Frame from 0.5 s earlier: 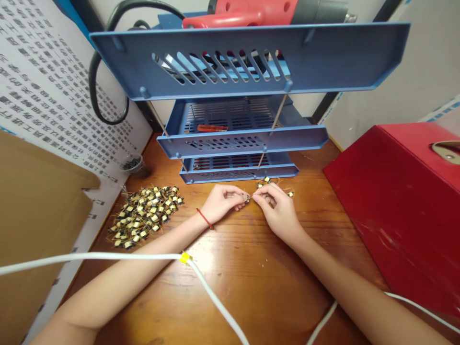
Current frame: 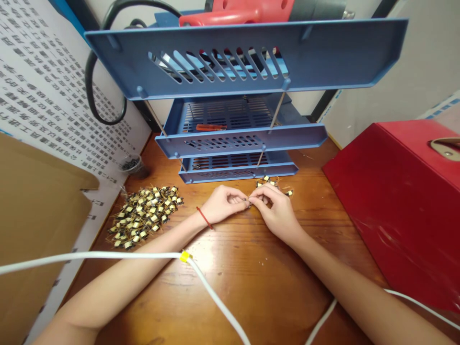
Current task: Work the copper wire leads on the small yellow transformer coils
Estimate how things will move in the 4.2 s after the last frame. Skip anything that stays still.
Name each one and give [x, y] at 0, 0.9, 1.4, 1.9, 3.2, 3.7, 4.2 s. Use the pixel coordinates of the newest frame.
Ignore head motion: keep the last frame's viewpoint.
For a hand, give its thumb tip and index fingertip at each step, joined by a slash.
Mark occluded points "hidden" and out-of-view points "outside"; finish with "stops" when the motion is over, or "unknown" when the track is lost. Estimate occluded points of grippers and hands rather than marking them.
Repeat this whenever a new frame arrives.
left hand: [251, 206]/[250, 207] [251, 207]/[249, 210] [249, 204]/[251, 206] [251, 204]/[249, 206] [249, 193]/[246, 193] [250, 195]/[248, 193] [250, 197]/[249, 192]
right hand: [252, 197]/[251, 203] [250, 198]/[248, 200] [253, 195]/[252, 199] [252, 199]/[252, 203] [247, 211]/[246, 215] [250, 200]/[248, 210] [247, 202]/[248, 208]

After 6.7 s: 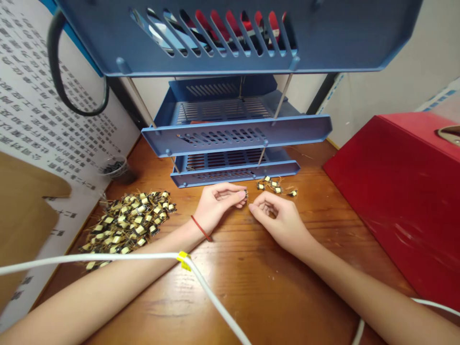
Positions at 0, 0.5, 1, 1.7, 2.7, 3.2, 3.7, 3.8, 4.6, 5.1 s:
left hand: [248, 195]/[247, 191] [248, 193]/[246, 190] [249, 194]/[247, 191] [252, 199]/[250, 193] stops

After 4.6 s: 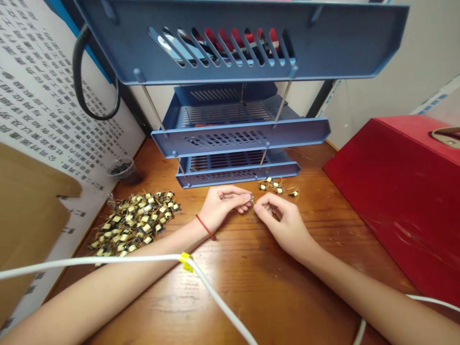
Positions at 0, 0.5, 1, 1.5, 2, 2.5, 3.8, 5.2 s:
small yellow transformer coil with copper leads: [250, 198] [252, 200] [251, 203] [250, 206] [252, 209] [250, 204] [253, 205] [251, 201]
left hand: [253, 197]/[252, 197] [254, 200]/[254, 198] [252, 200]/[254, 202] [253, 203]/[254, 205] [258, 211]/[256, 212] [261, 215]/[260, 203] [259, 215]/[259, 203] [253, 204]/[257, 199]
right hand: [256, 206]/[257, 215] [257, 205]/[259, 214] [257, 203]/[257, 210] [261, 201]/[259, 208] [259, 203]/[258, 212] [258, 203]/[259, 208] [258, 203]/[256, 207] [256, 201]/[256, 200]

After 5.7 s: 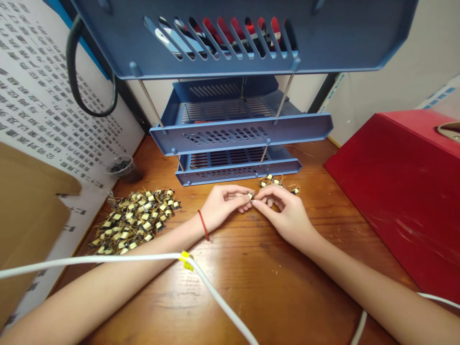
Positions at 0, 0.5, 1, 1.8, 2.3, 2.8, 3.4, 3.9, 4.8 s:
left hand: [253, 199]/[256, 195] [253, 200]/[256, 195] [256, 202]/[259, 198] [258, 207]/[260, 203] [256, 208]/[257, 204] [257, 208]/[257, 205] [255, 211]/[257, 209] stops

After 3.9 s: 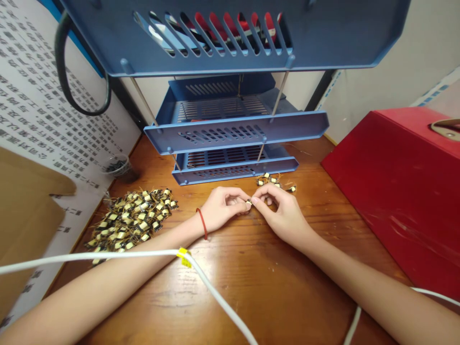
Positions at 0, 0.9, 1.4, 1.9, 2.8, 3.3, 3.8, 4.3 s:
left hand: [253, 207]/[253, 207] [252, 209]/[252, 208] [253, 212]/[255, 210] [254, 204]/[256, 199] [252, 195]/[251, 186] [254, 202]/[248, 187] [251, 198]/[247, 188] [255, 204]/[251, 191]
right hand: [254, 198]/[254, 202] [254, 198]/[254, 202] [256, 194]/[257, 197] [259, 193]/[254, 190] [252, 201]/[253, 197] [249, 205]/[254, 194] [249, 206]/[248, 194] [251, 199]/[250, 198]

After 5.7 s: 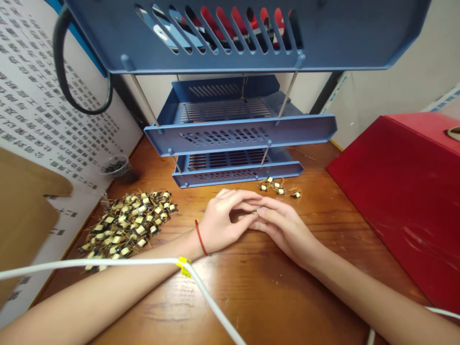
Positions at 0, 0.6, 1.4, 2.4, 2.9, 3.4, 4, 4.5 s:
left hand: [257, 214]/[262, 200] [258, 214]/[247, 213] [257, 214]/[245, 218] [256, 214]/[240, 224] stops

